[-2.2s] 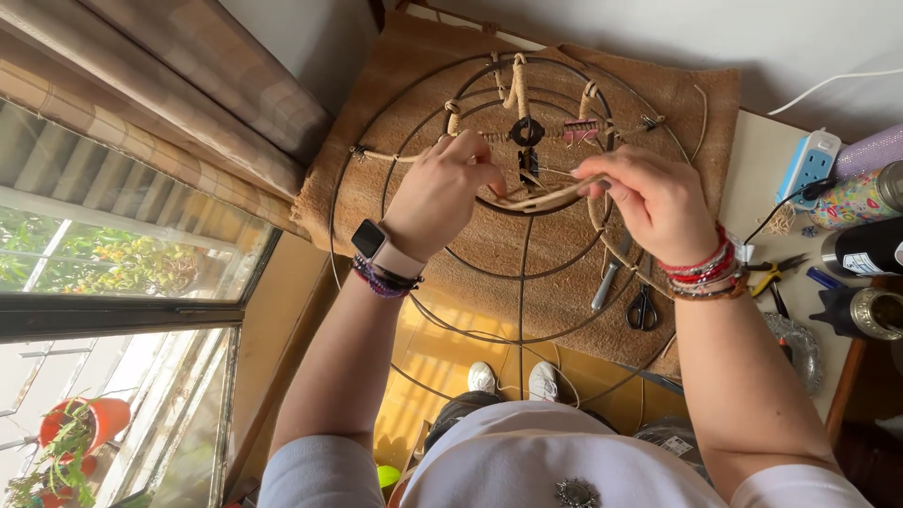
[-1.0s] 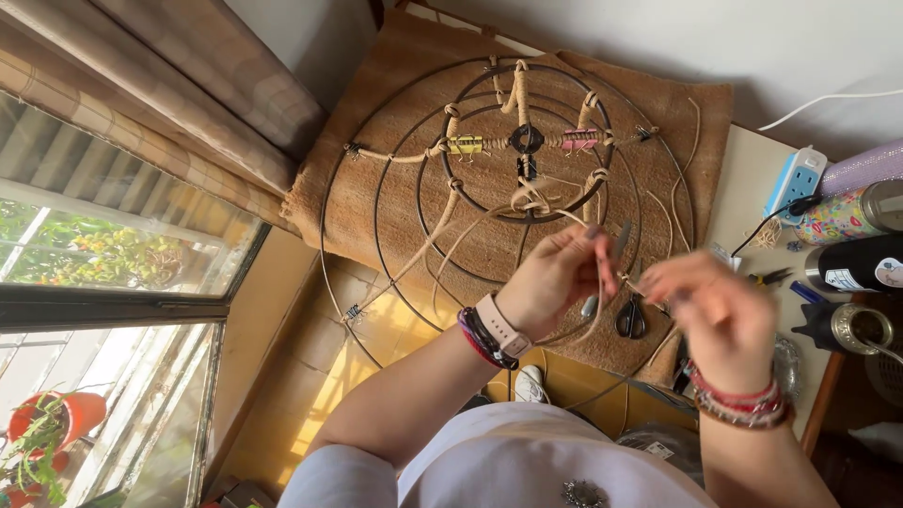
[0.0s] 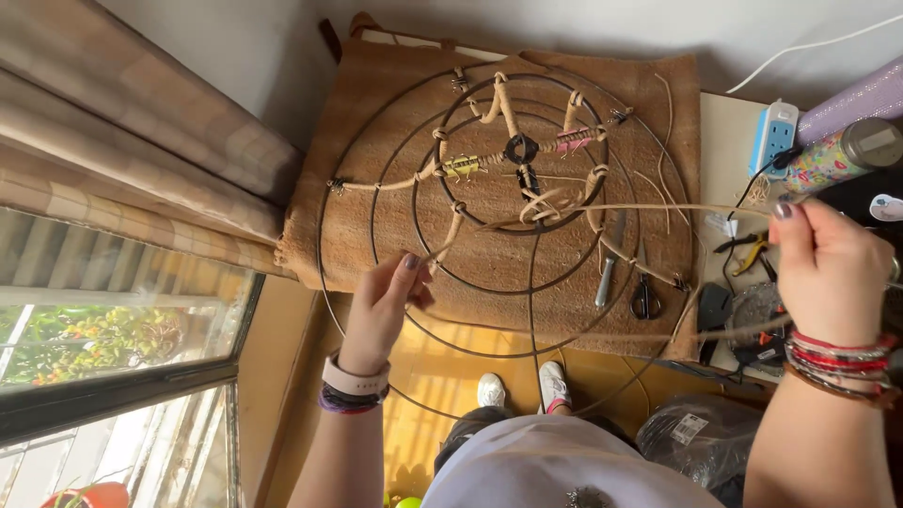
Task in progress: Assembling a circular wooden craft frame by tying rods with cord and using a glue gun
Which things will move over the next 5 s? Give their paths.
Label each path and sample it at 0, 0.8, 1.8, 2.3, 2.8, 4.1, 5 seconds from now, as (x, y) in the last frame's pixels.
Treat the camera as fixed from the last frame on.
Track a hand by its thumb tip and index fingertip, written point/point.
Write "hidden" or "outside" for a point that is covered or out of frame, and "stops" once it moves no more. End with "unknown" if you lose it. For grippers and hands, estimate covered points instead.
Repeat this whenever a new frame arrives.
long beige cord: (628, 206) (608, 201) (644, 204) (589, 186) (601, 220) (539, 214) (568, 205)
left hand: (420, 261)/(438, 279) (418, 264)/(419, 262) (574, 203)/(556, 167) (581, 295)/(591, 274) (632, 267)/(653, 291) (617, 335)/(612, 327) (494, 208)/(499, 208)
right hand: (761, 205)/(759, 227) (750, 216)/(744, 229) (706, 245)/(695, 251) (637, 209)/(623, 227) (654, 323)/(589, 324) (583, 220)/(575, 235) (638, 220)/(636, 216)

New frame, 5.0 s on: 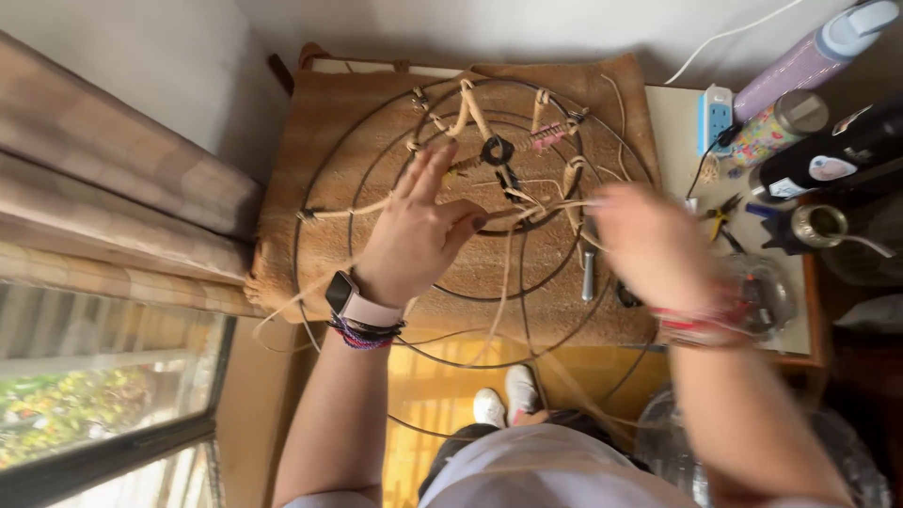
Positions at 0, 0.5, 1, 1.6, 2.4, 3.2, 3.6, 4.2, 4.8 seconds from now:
long beige cord: (553, 206) (541, 212) (589, 216) (578, 214) (576, 208) (576, 209) (568, 208) (582, 212) (572, 205)
left hand: (482, 217)/(486, 217) (491, 222)/(479, 232) (487, 238)/(473, 229) (494, 228)/(472, 224) (497, 228)/(481, 226) stops
right hand: (621, 213)/(618, 210) (595, 220)/(605, 217) (657, 240)/(659, 233) (653, 239)/(645, 232) (654, 236)/(646, 229) (644, 238)/(652, 228) (627, 243)/(636, 229) (645, 242)/(642, 227) (641, 236)/(641, 222)

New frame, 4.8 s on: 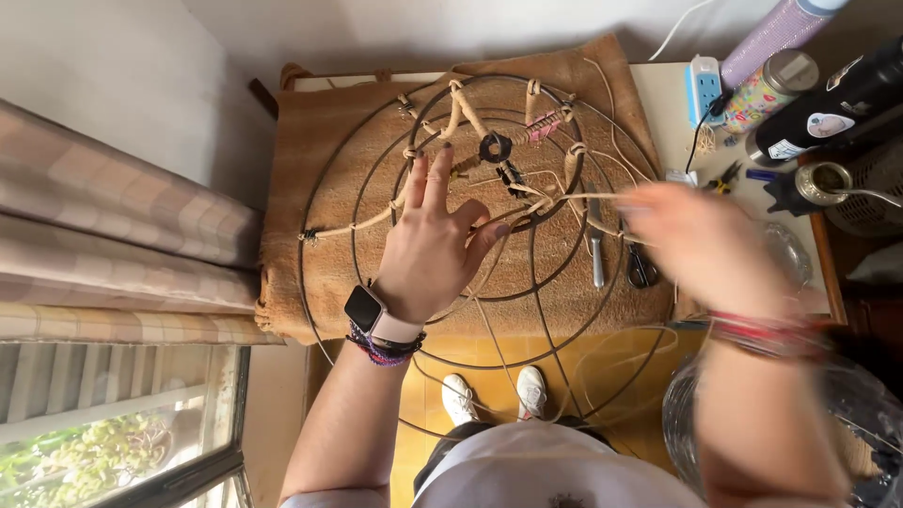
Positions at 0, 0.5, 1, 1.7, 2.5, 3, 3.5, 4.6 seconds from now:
long beige cord: (576, 196) (542, 209) (587, 193) (536, 207) (539, 205) (559, 207) (599, 179) (539, 205)
left hand: (509, 230)/(484, 233) (510, 231)/(488, 229) (505, 230)/(487, 229) (509, 228)/(488, 226) (508, 224)/(486, 226) (506, 230)/(489, 229) (505, 227)/(488, 228) (495, 211)/(491, 209)
right hand: (650, 219)/(648, 205) (604, 213)/(596, 209) (688, 199)/(668, 197) (595, 204)/(600, 202) (591, 210)/(585, 200) (606, 207)/(610, 210) (696, 206)/(692, 199) (566, 200)/(565, 192)

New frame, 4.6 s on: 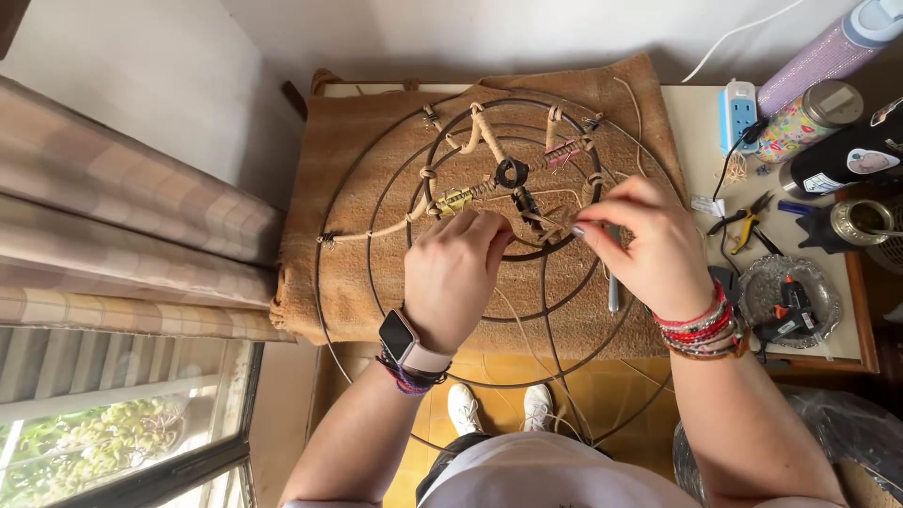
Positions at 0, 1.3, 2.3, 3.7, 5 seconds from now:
long beige cord: (550, 233) (563, 249) (592, 261) (563, 237) (566, 244)
left hand: (505, 235)/(501, 233) (562, 249)/(561, 246) (368, 236)/(380, 218) (552, 253)/(549, 249) (627, 271)/(602, 276)
right hand: (578, 230)/(577, 221) (598, 260)/(570, 264) (668, 265)/(660, 265) (590, 228)/(583, 225) (598, 322)/(586, 322)

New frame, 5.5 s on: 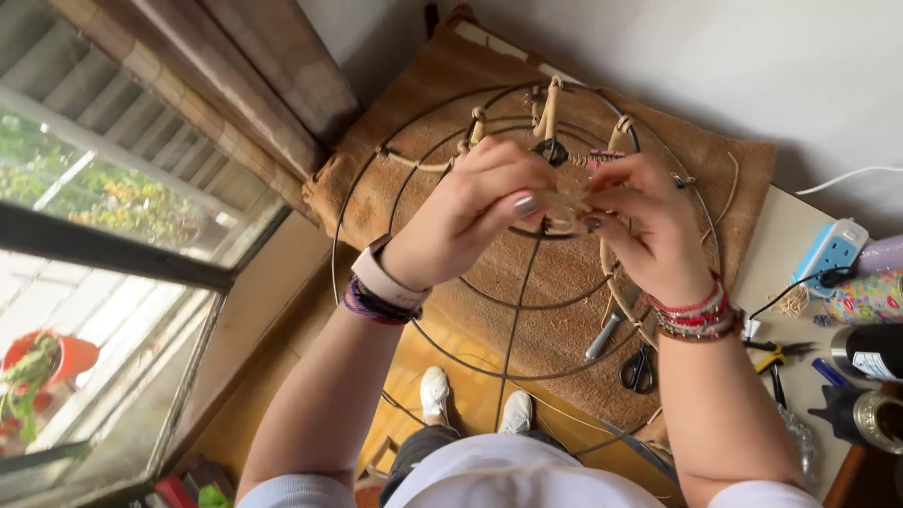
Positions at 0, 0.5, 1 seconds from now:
long beige cord: (564, 198) (581, 208) (559, 218)
left hand: (540, 197)/(555, 214) (470, 252)/(460, 205) (382, 134)/(368, 144)
right hand: (580, 219)/(573, 207) (683, 243)/(663, 268) (605, 258)/(629, 263)

